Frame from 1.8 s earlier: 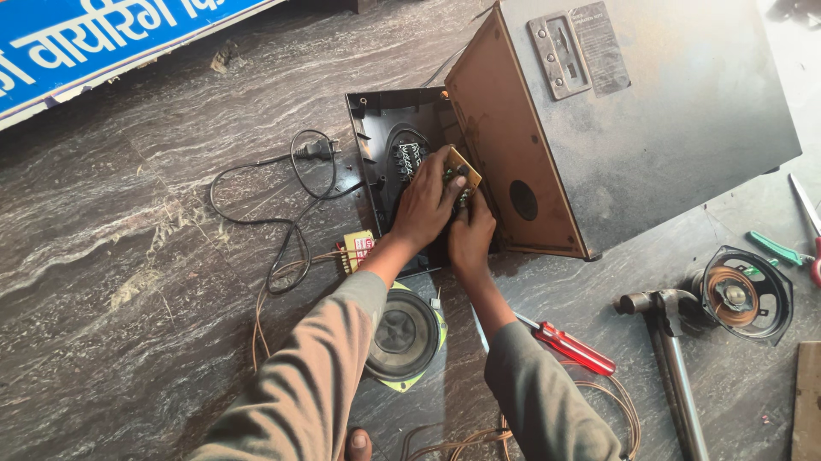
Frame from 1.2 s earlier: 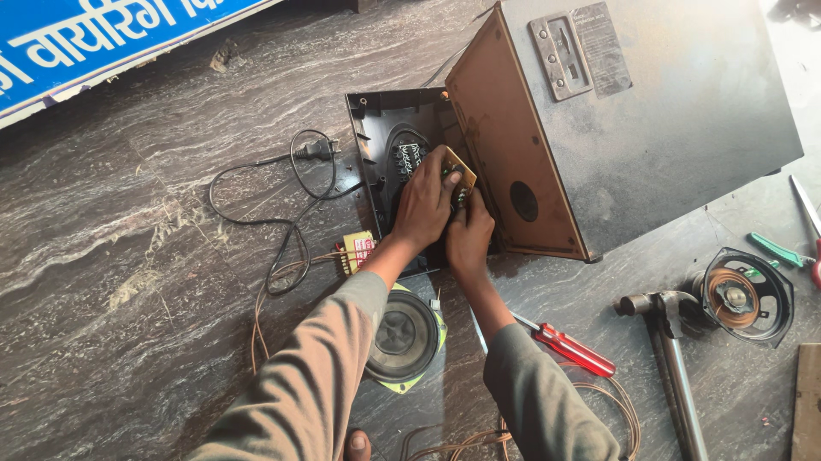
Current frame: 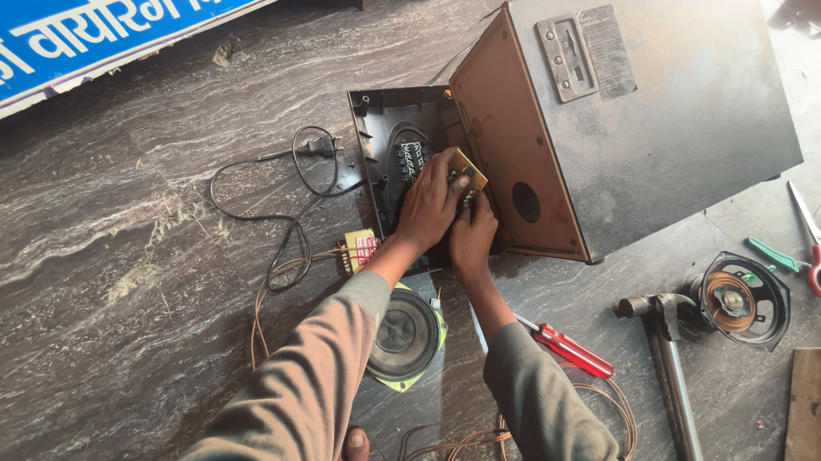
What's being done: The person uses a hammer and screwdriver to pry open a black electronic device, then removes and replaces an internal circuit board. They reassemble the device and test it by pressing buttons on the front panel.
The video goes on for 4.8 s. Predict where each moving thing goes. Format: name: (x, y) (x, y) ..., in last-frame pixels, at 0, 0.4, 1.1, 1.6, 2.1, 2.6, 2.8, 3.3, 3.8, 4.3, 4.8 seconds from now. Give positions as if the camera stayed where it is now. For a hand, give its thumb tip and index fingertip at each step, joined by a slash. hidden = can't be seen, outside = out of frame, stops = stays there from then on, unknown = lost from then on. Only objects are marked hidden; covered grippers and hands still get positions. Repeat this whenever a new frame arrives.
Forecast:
black speaker front panel: (408, 179) (408, 179) (408, 179) (408, 179) (419, 185) (446, 118) (455, 143) (428, 128) (402, 135) stops
left hand: (464, 176)/(452, 148) (459, 173)/(452, 150) (446, 181)/(451, 151) (397, 116)/(384, 102) (399, 182)/(383, 192) (453, 97)/(444, 124) (431, 118)/(426, 137) (412, 106)/(406, 120) (414, 104)/(383, 111) (430, 95)/(383, 101) (428, 88)/(374, 104)
right hand: (468, 203)/(464, 184) (468, 205)/(465, 183) (469, 203)/(468, 186) (469, 205)/(465, 208) (454, 292)/(450, 242) (496, 135)/(443, 162) (523, 136)/(475, 163) (527, 180)/(497, 196) (506, 176)/(484, 191) (505, 183)/(509, 185) (504, 180)/(517, 174)

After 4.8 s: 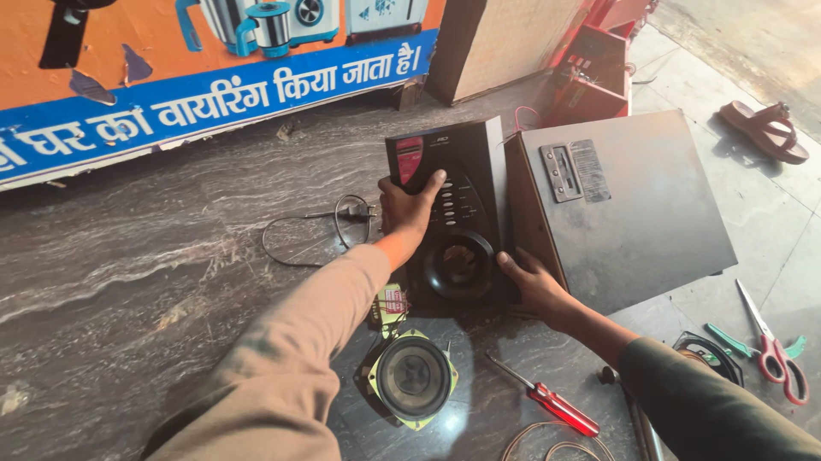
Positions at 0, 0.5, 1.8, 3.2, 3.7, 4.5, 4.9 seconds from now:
left hand: (445, 174)/(396, 181) (450, 172)/(394, 181) (426, 179)/(416, 170) (452, 188)/(391, 176) (458, 189)/(381, 170) (442, 176)/(379, 178) (427, 171)/(383, 177)

